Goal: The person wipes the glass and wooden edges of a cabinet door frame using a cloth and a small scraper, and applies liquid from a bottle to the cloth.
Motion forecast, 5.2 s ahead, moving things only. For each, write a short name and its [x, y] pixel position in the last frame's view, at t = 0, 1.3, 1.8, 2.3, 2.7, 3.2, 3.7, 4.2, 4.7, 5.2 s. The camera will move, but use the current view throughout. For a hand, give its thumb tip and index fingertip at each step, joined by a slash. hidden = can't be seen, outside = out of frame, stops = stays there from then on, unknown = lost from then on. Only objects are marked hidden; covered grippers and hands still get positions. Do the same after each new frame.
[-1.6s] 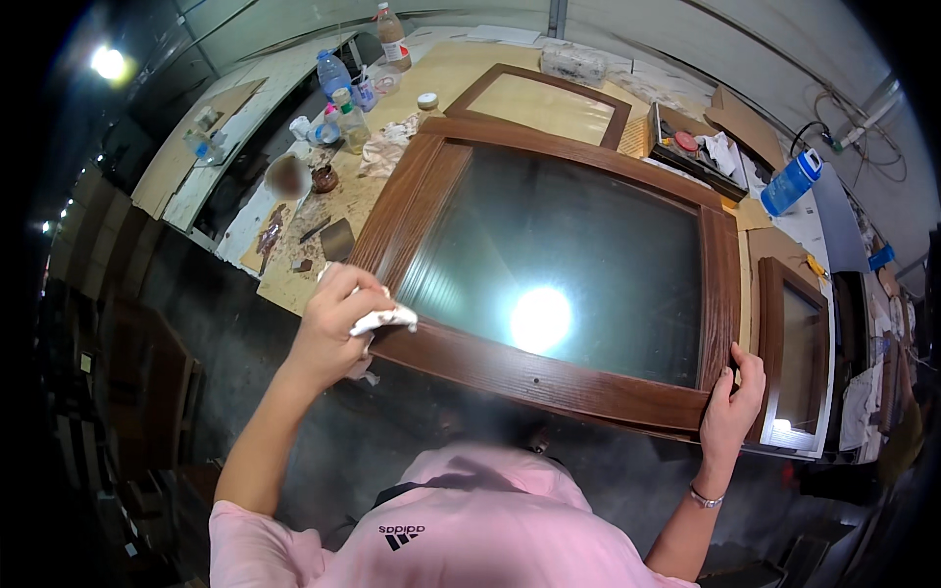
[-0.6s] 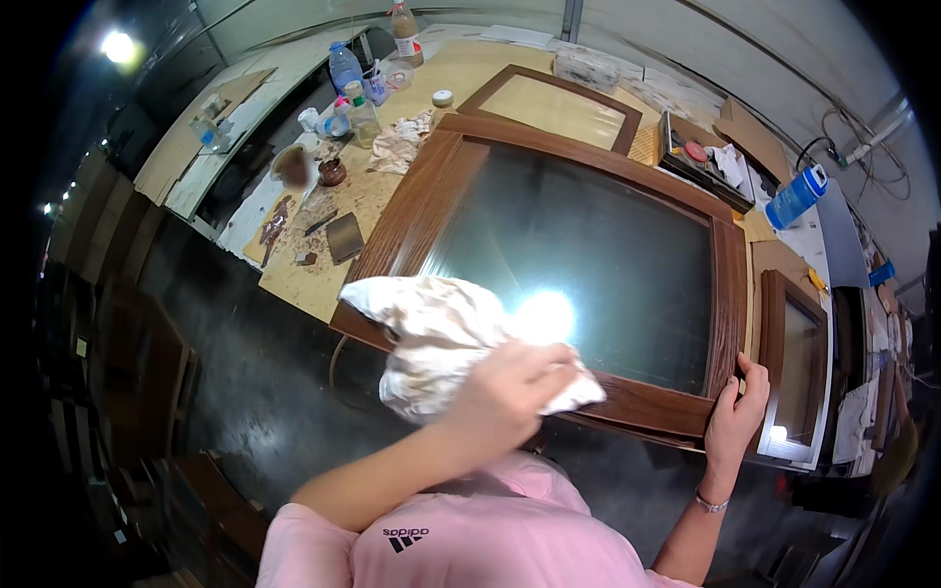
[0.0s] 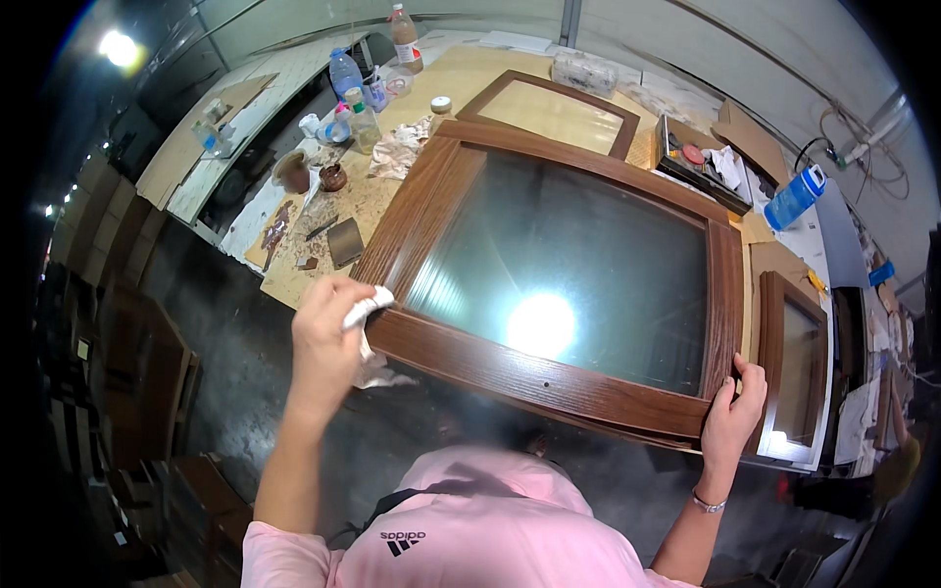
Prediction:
large wooden cabinet door with glass pane: [562, 272] [567, 273] [579, 275] [540, 291] [540, 291] [540, 291] [540, 291] [540, 291] [572, 270] [622, 283]
stained white wiping cloth: [370, 338] [340, 327] [384, 372] [355, 351] [384, 375] [374, 347] [354, 348] [404, 398] [376, 352] [481, 358]
left hand: [355, 319]/[370, 295] [409, 358]/[436, 333] [376, 316]/[390, 294] [286, 304]/[325, 281] [348, 386]/[330, 377] [312, 367]/[320, 370] [296, 372]/[301, 381] [395, 425]/[382, 370] [487, 374]/[516, 347] [561, 404]/[607, 386]
right hand: [729, 381]/[735, 357] [728, 382]/[735, 358] [723, 390]/[730, 363] [421, 384]/[421, 376] [418, 275]/[421, 303] [370, 201]/[376, 195] [390, 364]/[395, 373] [427, 353]/[416, 360] [719, 389]/[732, 369] [708, 398]/[721, 373]

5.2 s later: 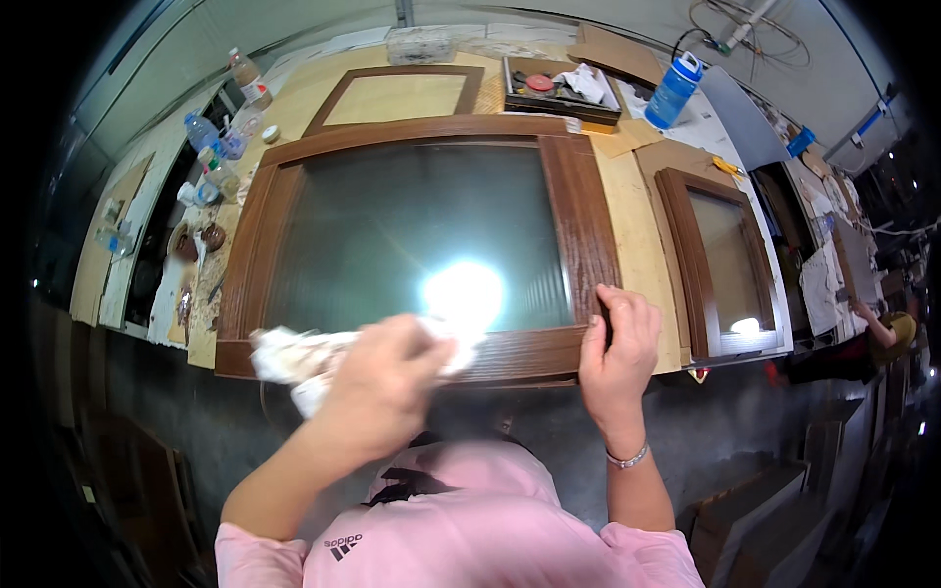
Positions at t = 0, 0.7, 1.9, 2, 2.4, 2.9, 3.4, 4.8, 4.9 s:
large wooden cabinet door with glass pane: [419, 238] [455, 230] [446, 225] [454, 225] [432, 234] [423, 247] [433, 243] [432, 250] [422, 250]
stained white wiping cloth: [316, 360] [373, 349] [419, 381] [407, 380] [398, 382] [247, 359] [284, 290] [238, 295] [213, 317]
left hand: [417, 378]/[452, 346] [497, 359]/[529, 332] [486, 341]/[534, 323] [464, 336]/[511, 320] [463, 330]/[494, 318] [263, 353]/[290, 337] [382, 345]/[424, 337] [264, 350]/[294, 337] [216, 346]/[229, 326]
right hand: [594, 321]/[599, 289] [553, 390]/[575, 326] [574, 336]/[579, 326] [585, 333]/[587, 325] [552, 226]/[587, 216] [567, 223]/[599, 199] [571, 222]/[604, 202] [585, 223]/[608, 200] [582, 223]/[606, 199]

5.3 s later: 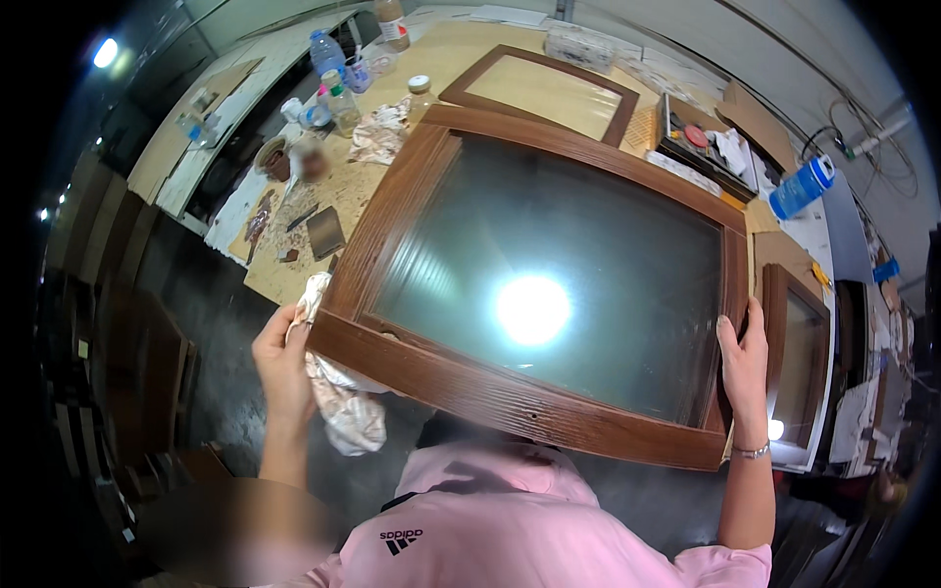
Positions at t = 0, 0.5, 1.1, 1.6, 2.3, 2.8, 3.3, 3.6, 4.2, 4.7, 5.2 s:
large wooden cabinet door with glass pane: [556, 272] [593, 270] [554, 229] [554, 229] [554, 229] [554, 229] [554, 229] [554, 229] [561, 268] [579, 264] [606, 285]
stained white wiping cloth: [338, 390] [342, 285] [319, 229] [333, 220] [361, 215] [368, 215] [363, 214] [353, 209] [384, 229] [553, 289] [569, 284]
white-capped bottle of yellowish liquid: [421, 100] [421, 100] [421, 100] [421, 100] [366, 120] [409, 113] [397, 114] [414, 117] [425, 96] stops
left hand: [304, 325]/[308, 304] [325, 250]/[336, 240] [303, 202]/[316, 196] [318, 205]/[333, 197] [356, 193]/[368, 183] [362, 195]/[375, 182] [352, 201]/[371, 190] [344, 208]/[363, 195] [323, 290]/[374, 259] [535, 388]/[610, 399] [482, 333]/[574, 368]
right hand: [726, 318]/[747, 293] [739, 305]/[758, 273] [348, 179]/[356, 188] [438, 137]/[459, 132] [387, 156]/[391, 149] [404, 164]/[414, 161] [421, 118]/[438, 114] [444, 111]/[462, 112] [736, 238]/[754, 243] [733, 355]/[717, 397] [729, 356]/[710, 399]

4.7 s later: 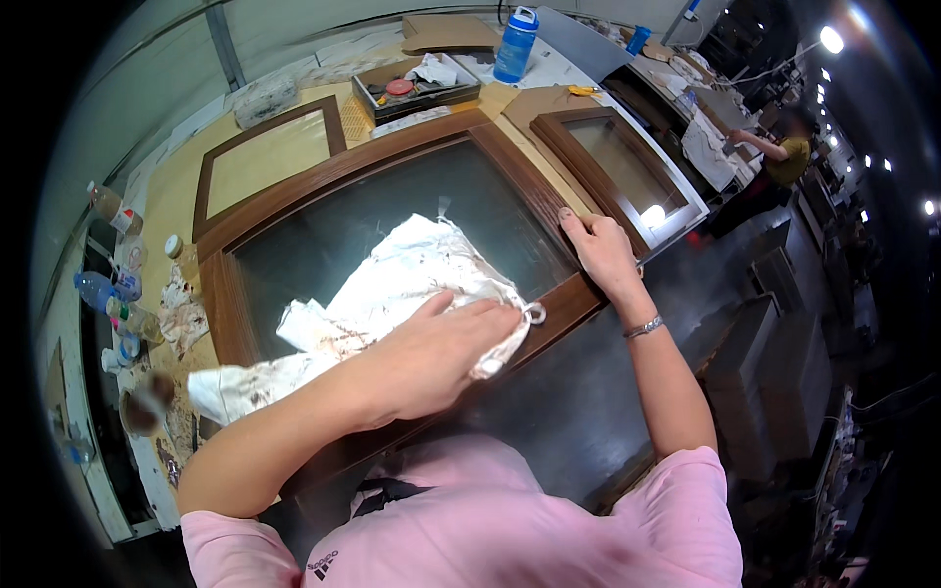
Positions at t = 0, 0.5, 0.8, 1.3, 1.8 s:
large wooden cabinet door with glass pane: [394, 265] [424, 259] [420, 263] [428, 263] [430, 257]
stained white wiping cloth: [390, 301] [396, 286] [447, 255] [432, 204] [468, 225]
left hand: [449, 374]/[503, 327] [378, 378]/[459, 334] [468, 314]/[536, 275] [482, 259]/[534, 228] [529, 298]/[559, 272]
right hand: [560, 211]/[580, 246] [557, 215]/[577, 253] [556, 206]/[573, 250] [572, 199]/[575, 251] [574, 197]/[576, 252]

